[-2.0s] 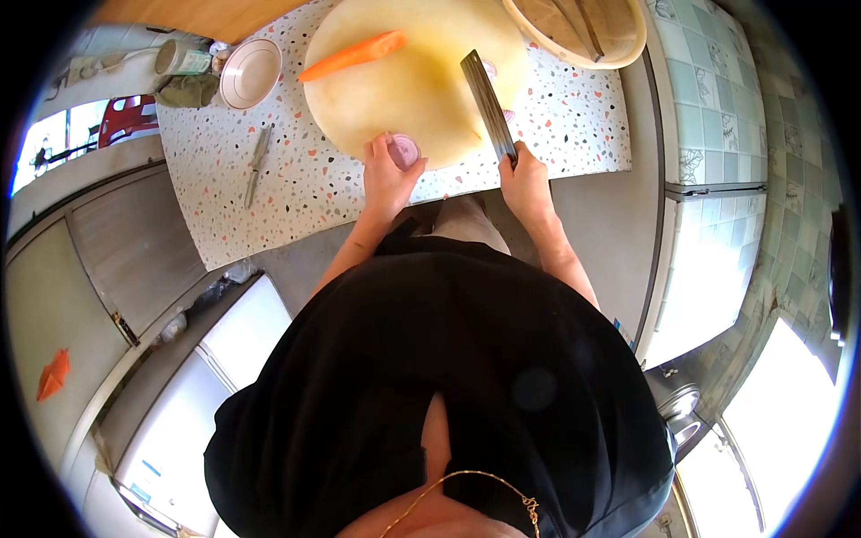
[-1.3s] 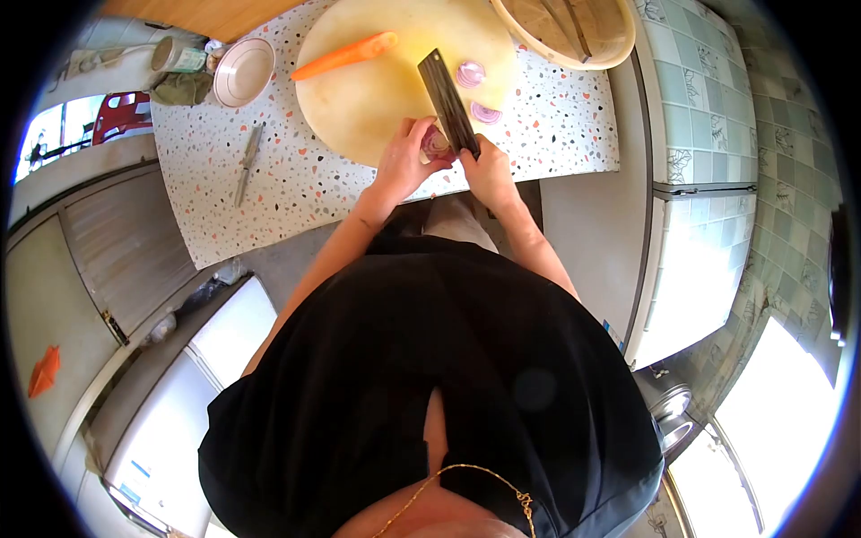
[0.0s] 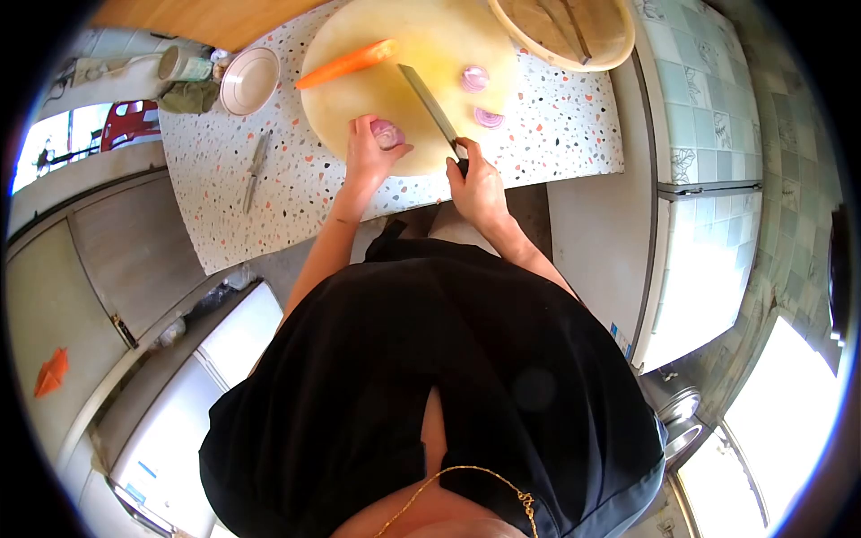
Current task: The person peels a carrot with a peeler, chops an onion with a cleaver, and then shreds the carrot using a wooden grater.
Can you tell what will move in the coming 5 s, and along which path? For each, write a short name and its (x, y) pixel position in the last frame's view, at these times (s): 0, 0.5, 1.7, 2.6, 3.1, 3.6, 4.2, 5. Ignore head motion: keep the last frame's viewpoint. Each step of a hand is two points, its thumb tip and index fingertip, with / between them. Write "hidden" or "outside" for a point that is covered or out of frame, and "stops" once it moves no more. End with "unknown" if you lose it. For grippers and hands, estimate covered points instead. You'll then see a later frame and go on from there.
red onion: (386, 134) (393, 138) (404, 148) (354, 135) (366, 158) (373, 160) (353, 142) (376, 130)
cleaver with black handle: (435, 113) (437, 125) (434, 110) (390, 111) stops
pink onion skin: hidden hidden hidden hidden hidden hidden (387, 175) (530, 103)
left hand: (407, 143)/(379, 112) (395, 144)/(382, 123) (412, 156)/(399, 124) (366, 143)/(364, 121) (401, 185)/(361, 132) (392, 183)/(370, 137) (305, 133)/(355, 119) (351, 117)/(363, 105)
right hand: (451, 161)/(462, 140) (452, 171)/(459, 161) (447, 159)/(458, 126) (371, 152)/(369, 116) (388, 166)/(372, 131) (400, 149)/(385, 129) (401, 173)/(401, 151) (515, 106)/(533, 87)

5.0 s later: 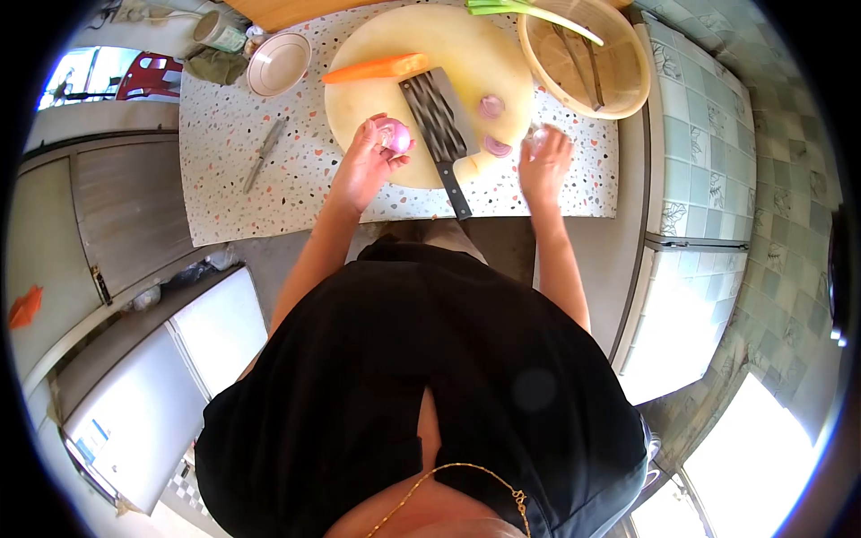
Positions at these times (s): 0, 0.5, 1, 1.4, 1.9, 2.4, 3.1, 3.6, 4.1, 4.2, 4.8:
red onion: (391, 137) (375, 141) (394, 150) (398, 152) (389, 153) (397, 151) (381, 100) stops
cleaver with black handle: (437, 128) (434, 125) (445, 119) (396, 128) (384, 123) (373, 119) (520, 151) (550, 172) (514, 110) (505, 107) (484, 110)
round onion end piece: (491, 105) (491, 105) (491, 105) (491, 105) (491, 105) (491, 105) (491, 105) (502, 105) (546, 111) (546, 111) (518, 98)
onion end wedge: (496, 145) (496, 145) (496, 145) (496, 145) (496, 145) (496, 145) (496, 145) (496, 145) (485, 145) (483, 145) (470, 144)
thin onion slice: hidden hidden hidden hidden hidden (390, 132) (432, 124) hidden hidden hidden hidden
left hand: (373, 120)/(385, 111) (386, 131)/(376, 121) (393, 155)/(389, 133) (395, 153)/(395, 141) (391, 150)/(393, 141) (392, 153)/(391, 145) (432, 127)/(433, 105) (502, 117)/(497, 98) (493, 149)/(494, 132) (484, 148)/(482, 132) (469, 148)/(463, 139)
right hand: (525, 140)/(545, 125) (458, 169)/(478, 137) (467, 170)/(475, 150) (444, 167)/(445, 159) (447, 174)/(449, 166) (424, 150)/(426, 148) (510, 194)/(515, 197) (537, 212)/(539, 217) (516, 154)/(534, 141) (507, 146)/(523, 130) (503, 96)/(515, 94)

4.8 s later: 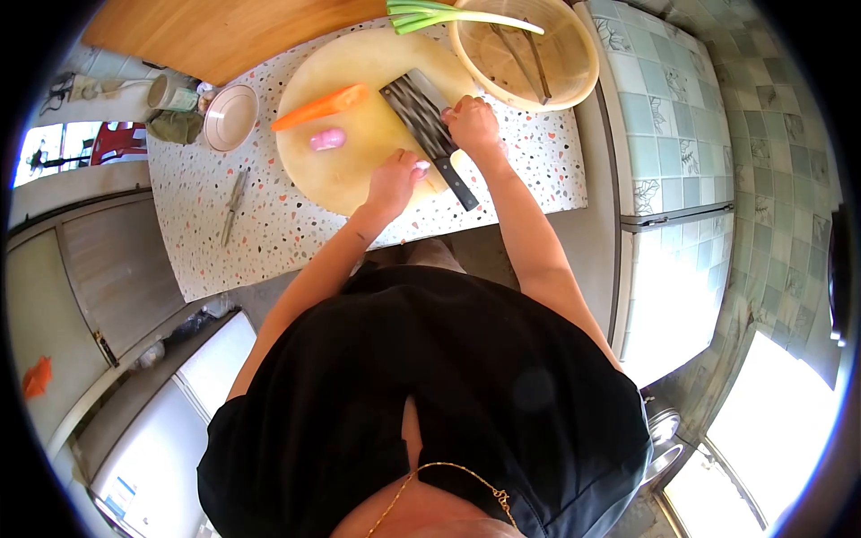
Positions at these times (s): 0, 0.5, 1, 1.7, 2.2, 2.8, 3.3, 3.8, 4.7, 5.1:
round onion end piece: (457, 110) (505, 146) hidden hidden hidden hidden hidden hidden hidden hidden
onion end wedge: (421, 165) (382, 169) (411, 178) (399, 212) (388, 245) hidden hidden hidden hidden hidden
pink onion skin: (494, 150) (492, 150) (508, 165) (488, 308) (471, 395) (477, 491) hidden hidden hidden hidden
left hand: (421, 169)/(413, 162) (387, 165)/(387, 158) (416, 183)/(406, 175) (384, 163)/(381, 164) (400, 228)/(395, 228) (478, 510)/(483, 508) (468, 530)/(472, 529) (488, 528)/(493, 532) (521, 508)/(520, 507) (492, 507)/(496, 502)
right hand: (447, 109)/(459, 104) (501, 146)/(515, 133) (507, 155)/(503, 151) (501, 322)/(495, 293) (478, 410)/(480, 390) (494, 496)/(491, 495) (476, 518)/(480, 518) (493, 521)/(499, 519) (505, 490)/(501, 490) (506, 485)/(503, 483)

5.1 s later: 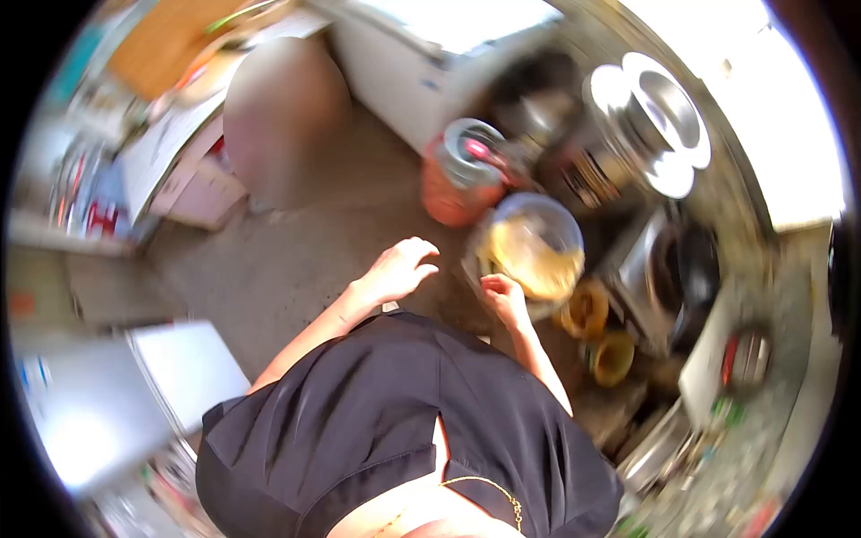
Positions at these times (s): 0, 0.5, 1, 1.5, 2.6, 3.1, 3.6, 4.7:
left hand: (434, 265)/(433, 249) (213, 204)/(230, 201) (118, 185)/(136, 172) (87, 196)/(96, 183) (136, 179)/(140, 181) (154, 152)/(155, 151) (160, 151)/(156, 148) (166, 156)/(168, 156)
right hand: (488, 278)/(484, 282) (177, 187)/(180, 197) (239, 155)/(239, 154) (96, 183)/(95, 190) (190, 106)/(188, 102) (210, 82)/(210, 81) (264, 117)/(269, 117) (163, 152)/(167, 157)

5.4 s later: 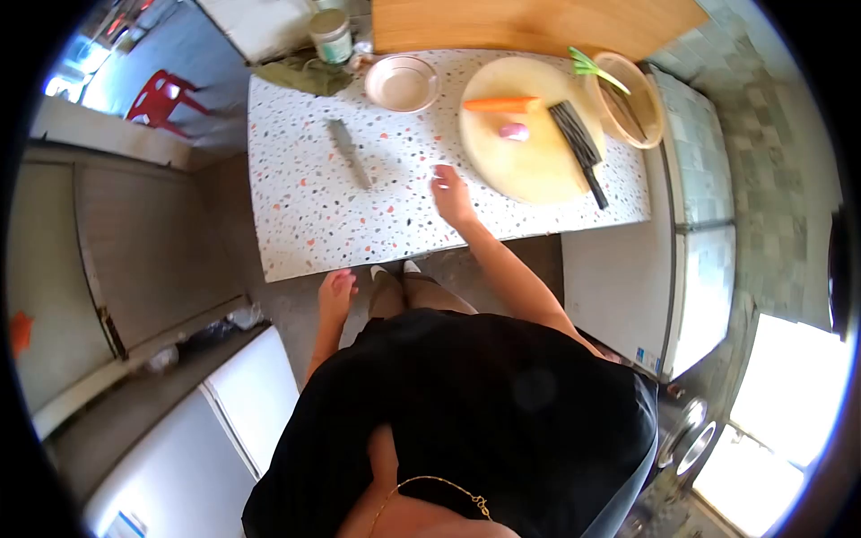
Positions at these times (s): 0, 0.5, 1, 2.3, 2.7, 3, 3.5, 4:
cleaver with black handle: (577, 144) (577, 140) (582, 113) stops
peeled carrot: (502, 104) (502, 104) (502, 104) (502, 104) (502, 104) (501, 104) (503, 135) (573, 93)
wooden grater with red plate: hidden hidden hidden hidden outside (451, 130) (466, 106) (506, 147)
left hand: (349, 271)/(349, 267) (396, 209)/(394, 205) (515, 155)/(501, 136) unknown
right hand: (433, 180)/(435, 167) (584, 183)/(598, 168) (592, 150)/(597, 134) unknown

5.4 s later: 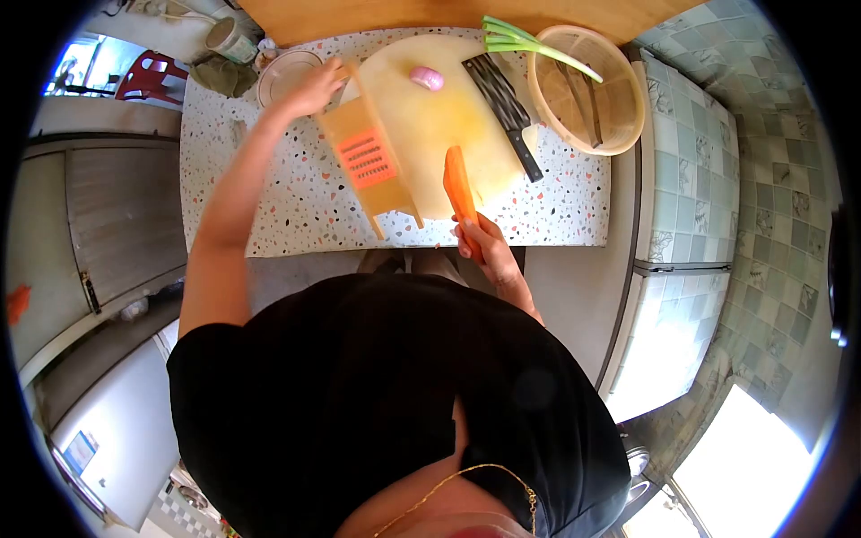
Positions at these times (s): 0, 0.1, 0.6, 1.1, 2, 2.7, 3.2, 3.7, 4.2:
red onion: (426, 78) (426, 78) (426, 78) (432, 61) (443, 70) stops
peeled carrot: (461, 199) (471, 188) (487, 146) (405, 62) (422, 166) (410, 182) (405, 192) (387, 130) (384, 139)
wooden grater with red plate: (365, 157) (351, 160) (332, 142) (373, 150) (401, 128) (398, 129) (401, 129) (385, 118) (384, 120)
left hand: (340, 78)/(339, 63) (296, 94)/(297, 81) (252, 214)/(253, 200) (332, 219)/(371, 221) (384, 168)/(410, 182) (387, 170)/(407, 188) (389, 170)/(406, 189) (377, 156)/(396, 175) (385, 160)/(391, 179)
right hand: (468, 212)/(455, 214) (476, 211)/(462, 213) (487, 165)/(474, 164) (415, 77)/(432, 59) (433, 182)/(431, 188) (426, 194)/(435, 162) (431, 208)/(432, 175) (404, 135)/(418, 125) (398, 150)/(401, 123)

